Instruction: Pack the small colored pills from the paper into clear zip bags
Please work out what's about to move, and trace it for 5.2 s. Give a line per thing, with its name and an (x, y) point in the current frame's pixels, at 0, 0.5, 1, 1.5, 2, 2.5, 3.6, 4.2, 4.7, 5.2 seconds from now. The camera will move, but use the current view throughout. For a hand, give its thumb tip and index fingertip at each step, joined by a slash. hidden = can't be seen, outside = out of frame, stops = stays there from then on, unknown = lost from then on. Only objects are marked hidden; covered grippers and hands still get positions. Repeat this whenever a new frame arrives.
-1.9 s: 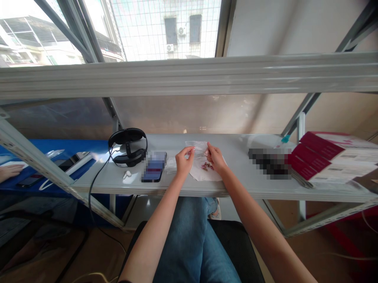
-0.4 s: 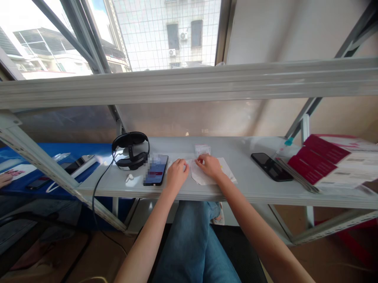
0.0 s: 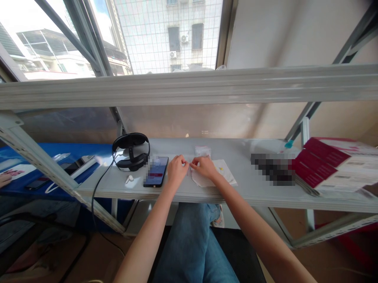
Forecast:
clear zip bag: (185, 167) (175, 166) stops
left hand: (185, 163)/(185, 164) (193, 169)/(192, 170) (197, 172)/(192, 173) (196, 170)/(192, 169) (197, 150)/(197, 146) (197, 150)/(198, 152) (197, 154)/(199, 155) (197, 157)/(198, 158) (197, 157)/(199, 158) (194, 151)/(193, 146)
right hand: (191, 164)/(193, 166) (210, 155)/(209, 152) (206, 160)/(206, 156) (210, 150)/(209, 151) (216, 146)/(215, 147) (209, 147)/(209, 148) (199, 156)/(197, 156) (200, 156)/(198, 156) (208, 153)/(207, 153) (210, 152)/(208, 151)

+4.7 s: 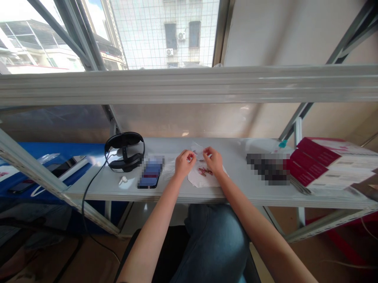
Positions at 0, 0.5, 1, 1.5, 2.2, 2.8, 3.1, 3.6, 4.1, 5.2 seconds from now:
clear zip bag: (198, 153) (199, 154) (195, 150) (204, 147) (198, 158) (178, 158) (174, 161) (175, 169) stops
left hand: (193, 157)/(195, 157) (190, 151)/(189, 146) (187, 151)/(185, 148) (188, 151)/(188, 148) (196, 155)/(198, 152) (175, 152)/(175, 149) (173, 158)/(173, 155) (183, 161)/(180, 150) (187, 163)/(185, 151) (188, 177)/(191, 164)
right hand: (204, 153)/(203, 153) (206, 151)/(204, 151) (208, 148)/(206, 149) (214, 144)/(203, 145) (203, 149)/(205, 160) (206, 149)/(211, 158) (202, 156)/(205, 164) (199, 161)/(202, 165) (199, 160)/(200, 163) (210, 181)/(208, 182)

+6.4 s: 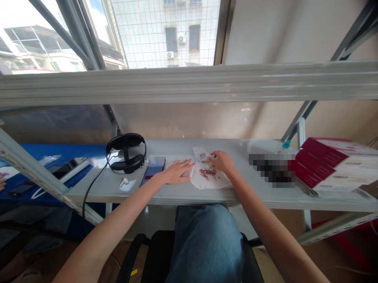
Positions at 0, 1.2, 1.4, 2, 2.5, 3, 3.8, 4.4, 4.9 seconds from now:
clear zip bag: (200, 153) (198, 154) (197, 154) (186, 146) (192, 155) (194, 155) stops
left hand: (190, 179)/(195, 164) (193, 153)/(194, 152) (195, 154)/(196, 156) (185, 149)/(183, 149) (193, 154)/(193, 154) (193, 155)/(193, 154) (192, 156)/(193, 157) (192, 159)/(192, 159) (191, 159)/(191, 160)
right hand: (209, 157)/(211, 156) (208, 151)/(202, 145) (206, 152)/(200, 148) (199, 153)/(196, 151) (195, 155)/(192, 154) (194, 156)/(193, 155) (195, 157)/(193, 157) (195, 158)/(193, 158) (201, 154)/(199, 152)

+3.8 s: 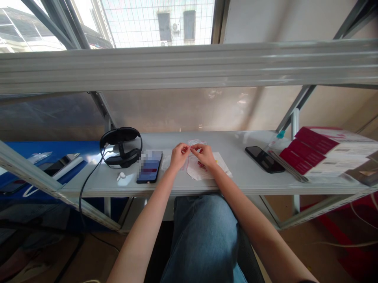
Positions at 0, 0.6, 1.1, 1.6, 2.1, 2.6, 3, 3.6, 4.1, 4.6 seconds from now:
clear zip bag: (191, 148) (192, 148) (193, 148) (191, 147) (200, 138) (198, 141) (195, 142) (196, 141) (192, 143) (179, 147)
left hand: (189, 149)/(190, 149) (189, 151)/(189, 152) (188, 151)/(188, 152) (187, 149)/(188, 150) (187, 146)/(187, 144) (191, 148)/(188, 137) (191, 148)/(191, 139) (192, 149)/(192, 140) (189, 145)/(187, 140) (173, 146)/(171, 145)
right hand: (191, 149)/(190, 149) (192, 150)/(190, 150) (197, 146)/(196, 144) (189, 152)/(186, 145) (209, 136)/(203, 134) (208, 137)/(200, 137) (202, 138)/(199, 146) (204, 138)/(206, 146) (199, 141)/(203, 149) (200, 141)/(203, 151)

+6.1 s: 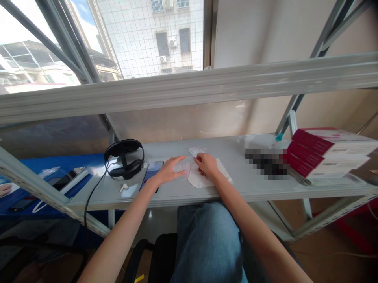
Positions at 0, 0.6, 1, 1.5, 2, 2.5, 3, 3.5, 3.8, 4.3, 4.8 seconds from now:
clear zip bag: (196, 152) (196, 152) (199, 152) (198, 155) (194, 154) (194, 150) (188, 149) (188, 155) (188, 156) (193, 156) (193, 153)
left hand: (186, 172)/(187, 157) (192, 176)/(194, 166) (191, 174)/(193, 164) (196, 167)/(193, 153) (185, 151)/(186, 154) (185, 152)/(186, 150) (185, 152)/(185, 153) (190, 156)/(190, 154) (191, 157)/(191, 156) (188, 158)/(189, 158) (184, 152)/(184, 148)
right hand: (195, 158)/(198, 162) (199, 159)/(199, 157) (200, 157)/(200, 158) (200, 157)/(199, 154) (201, 151)/(200, 152) (204, 147)/(204, 149) (201, 149)/(201, 149) (191, 156)/(188, 155) (192, 156)/(189, 157) (198, 154)/(196, 154) (202, 154)/(197, 156)

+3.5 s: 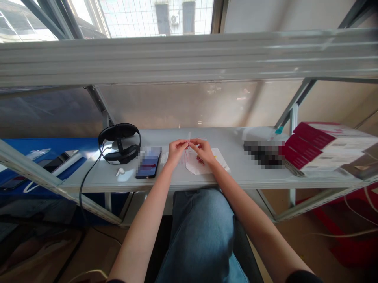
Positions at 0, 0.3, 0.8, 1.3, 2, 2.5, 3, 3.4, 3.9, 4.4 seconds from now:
clear zip bag: (188, 141) (188, 143) (193, 143) (193, 140) (189, 138) (193, 139) (195, 138) (190, 143) (189, 142) (175, 152)
left hand: (189, 143)/(189, 142) (190, 144)/(190, 144) (187, 145)/(188, 146) (183, 139)/(183, 136) (183, 139)/(180, 137) (181, 137)/(183, 136) (179, 136)/(183, 137) (185, 141)/(182, 136) (179, 140)/(178, 136) (170, 143)/(168, 145)
right hand: (190, 144)/(187, 143) (192, 143)/(188, 144) (198, 142)/(196, 142) (201, 142)/(197, 144) (200, 139)/(197, 140) (203, 134)/(196, 137) (205, 134)/(203, 142) (198, 137)/(202, 147) (201, 135)/(205, 145) (196, 146)/(199, 152)

